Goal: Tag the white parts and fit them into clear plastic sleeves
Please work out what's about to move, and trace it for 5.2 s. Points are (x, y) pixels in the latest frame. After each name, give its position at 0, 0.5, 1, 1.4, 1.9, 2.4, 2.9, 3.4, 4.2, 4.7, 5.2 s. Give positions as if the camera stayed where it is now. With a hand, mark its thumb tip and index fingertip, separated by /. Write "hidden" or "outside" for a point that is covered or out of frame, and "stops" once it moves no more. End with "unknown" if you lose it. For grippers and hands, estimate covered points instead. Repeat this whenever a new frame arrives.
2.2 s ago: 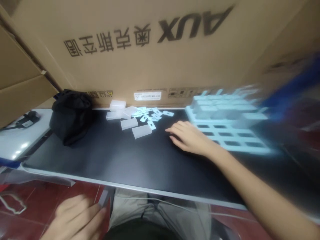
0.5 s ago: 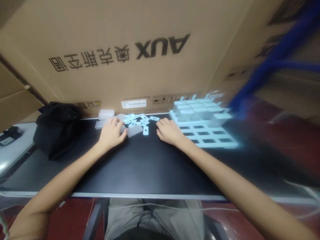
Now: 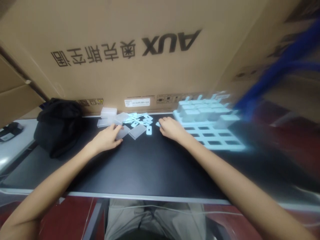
clear plastic sleeve: (122, 132) (142, 128) (145, 136) (143, 134) (142, 144) (148, 158) (144, 138) (151, 141) (154, 152) (152, 150) (150, 155)
pale blue slotted lid: (158, 124) (161, 121) (154, 129) (150, 134) (149, 143) (154, 156) (153, 136) (155, 136) (161, 155) (159, 152) (157, 156)
pale blue slotted lid: (149, 130) (149, 130) (149, 130) (149, 130) (149, 130) (151, 134) (158, 131) stops
left hand: (121, 140)/(123, 130) (145, 136)/(143, 123) (155, 145)/(148, 126) (155, 146)/(151, 124) (154, 150)/(154, 143) (157, 164)/(156, 154) (152, 142)/(154, 127) (153, 145)/(155, 134) (152, 155)/(161, 156) (152, 156)/(159, 154) (154, 161)/(160, 157)
right hand: (162, 127)/(161, 126) (161, 123)/(163, 122) (153, 131)/(159, 136) (149, 134)/(157, 145) (151, 138)/(154, 146) (152, 136)/(156, 137) (157, 134)/(158, 133) (161, 136)/(157, 127) (148, 122)/(147, 119) (151, 118)/(148, 118) (143, 124)/(138, 125)

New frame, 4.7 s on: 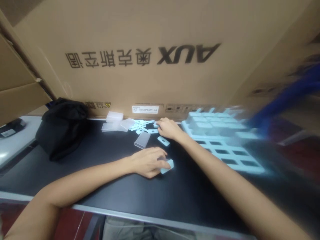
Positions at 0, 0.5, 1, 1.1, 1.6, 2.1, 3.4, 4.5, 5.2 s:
clear plastic sleeve: (162, 165) (160, 171) (160, 162) (158, 162) (155, 159) (158, 159) (152, 147) (166, 143) (168, 144)
pale blue slotted lid: (167, 166) (166, 171) (165, 161) (163, 161) (160, 159) (164, 159) (158, 146) (170, 139) (174, 137)
pale blue plastic stick: hidden hidden hidden hidden hidden (144, 124) (160, 143) (173, 136) (180, 132)
left hand: (159, 169)/(166, 168) (160, 175)/(167, 171) (159, 164)/(165, 158) (162, 167)/(164, 159) (162, 164)/(162, 157) (158, 163)/(161, 157) (156, 152)/(154, 143) (176, 207)/(178, 206) outside
right hand: (159, 127)/(155, 126) (150, 132)/(144, 133) (160, 135)/(161, 133) (163, 140)/(165, 138) (163, 140)/(164, 139) (146, 128)/(143, 127) (162, 145)/(157, 143) (162, 141)/(164, 133) (166, 142)/(170, 132)

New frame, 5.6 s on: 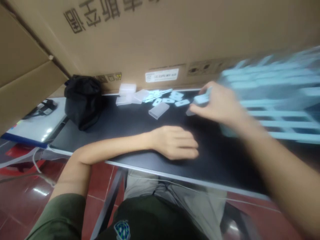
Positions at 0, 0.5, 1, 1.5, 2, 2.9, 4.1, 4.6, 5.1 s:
clear plastic sleeve: (195, 109) (194, 100) (250, 85) (270, 102) (277, 96) hidden hidden hidden hidden
clear plastic sleeve: (159, 111) (159, 111) hidden hidden hidden (162, 108) (167, 106) (168, 113) (173, 125)
pale blue slotted lid: (182, 103) (182, 103) (182, 103) (182, 103) (182, 103) (182, 103) (176, 102) (174, 111) (180, 123)
left hand: (188, 153)/(188, 152) (163, 108)/(163, 107) (164, 109)/(165, 105) (163, 109)/(164, 106) (166, 110)/(164, 106) (165, 115)/(165, 105) (175, 118)/(173, 99) (175, 126)/(179, 105) (180, 134)/(183, 123)
right hand: (190, 107)/(198, 95) (194, 103)/(203, 91) (236, 87)/(250, 85) (256, 99)/(297, 97) (267, 89)/(293, 93) (277, 60)/(292, 58) (177, 104)/(180, 103) (173, 107)/(181, 110) (176, 94)/(174, 93)

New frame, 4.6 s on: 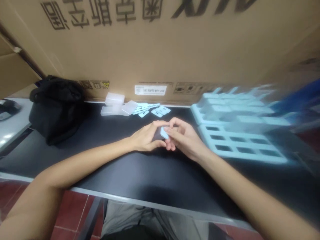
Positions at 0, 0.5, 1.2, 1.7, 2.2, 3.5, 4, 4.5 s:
clear plastic sleeve: (158, 134) (162, 144) (161, 134) (163, 130) (164, 130) hidden (219, 124) hidden
pale blue slotted lid: (165, 133) (169, 142) (166, 133) (166, 123) (166, 124) hidden (223, 118) hidden
pale blue plastic stick: hidden hidden (152, 100) (168, 105) (170, 110) hidden hidden hidden
left hand: (165, 148)/(169, 124) (169, 154)/(171, 142) (164, 140)/(170, 133) (165, 133)/(157, 122) (166, 136)/(157, 122) (164, 135)/(161, 133) (160, 131)/(158, 128) (133, 113)/(133, 105)
right hand: (164, 129)/(171, 130) (164, 111)/(162, 109) (160, 105)/(156, 102) (162, 114)/(166, 105) (166, 117)/(167, 113) unknown

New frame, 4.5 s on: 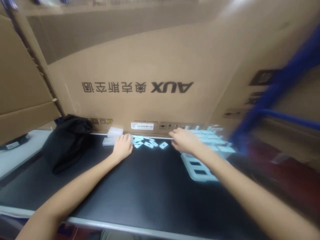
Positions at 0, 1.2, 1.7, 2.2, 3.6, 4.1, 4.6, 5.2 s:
clear plastic sleeve: hidden (122, 142) (122, 142) (122, 142) (122, 142) hidden hidden (134, 139)
pale blue slotted lid: (163, 145) (153, 160) (151, 164) (149, 161) (153, 152) hidden hidden hidden
pale blue plastic stick: hidden hidden hidden (151, 140) (154, 147) hidden hidden hidden
left hand: (132, 144)/(132, 137) (152, 170)/(153, 159) (154, 173)/(153, 159) (152, 167)/(150, 159) (150, 161)/(151, 153) (132, 146)/(132, 139) (133, 145)/(131, 139) (133, 145)/(134, 144)
right hand: (175, 141)/(172, 140) (152, 158)/(157, 163) (149, 160)/(157, 169) (150, 139)/(151, 137) (149, 156)/(153, 146) unknown

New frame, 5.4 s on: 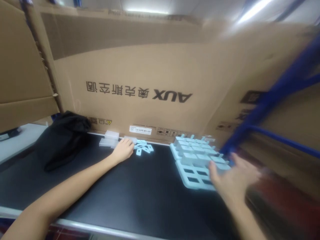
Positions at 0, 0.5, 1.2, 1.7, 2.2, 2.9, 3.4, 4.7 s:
clear plastic sleeve: (133, 141) (133, 142) (132, 139) (148, 153) (151, 155) (147, 156) (146, 158) (150, 161)
pale blue slotted lid: (149, 148) (150, 148) (156, 155) (155, 163) hidden hidden hidden (152, 169)
left hand: (133, 148)/(132, 149) (135, 150)/(130, 145) (134, 147)/(130, 140) (147, 151)/(146, 147) (149, 164)/(149, 156) (149, 165)/(145, 163) (147, 164)/(148, 156) (148, 170)/(153, 157)
right hand: (206, 160)/(226, 150) (151, 154)/(150, 152) (156, 158)/(155, 156) (150, 163)/(147, 154) (151, 160)/(152, 153) (147, 160)/(145, 149) (148, 162)/(144, 150) (142, 147)/(141, 148)

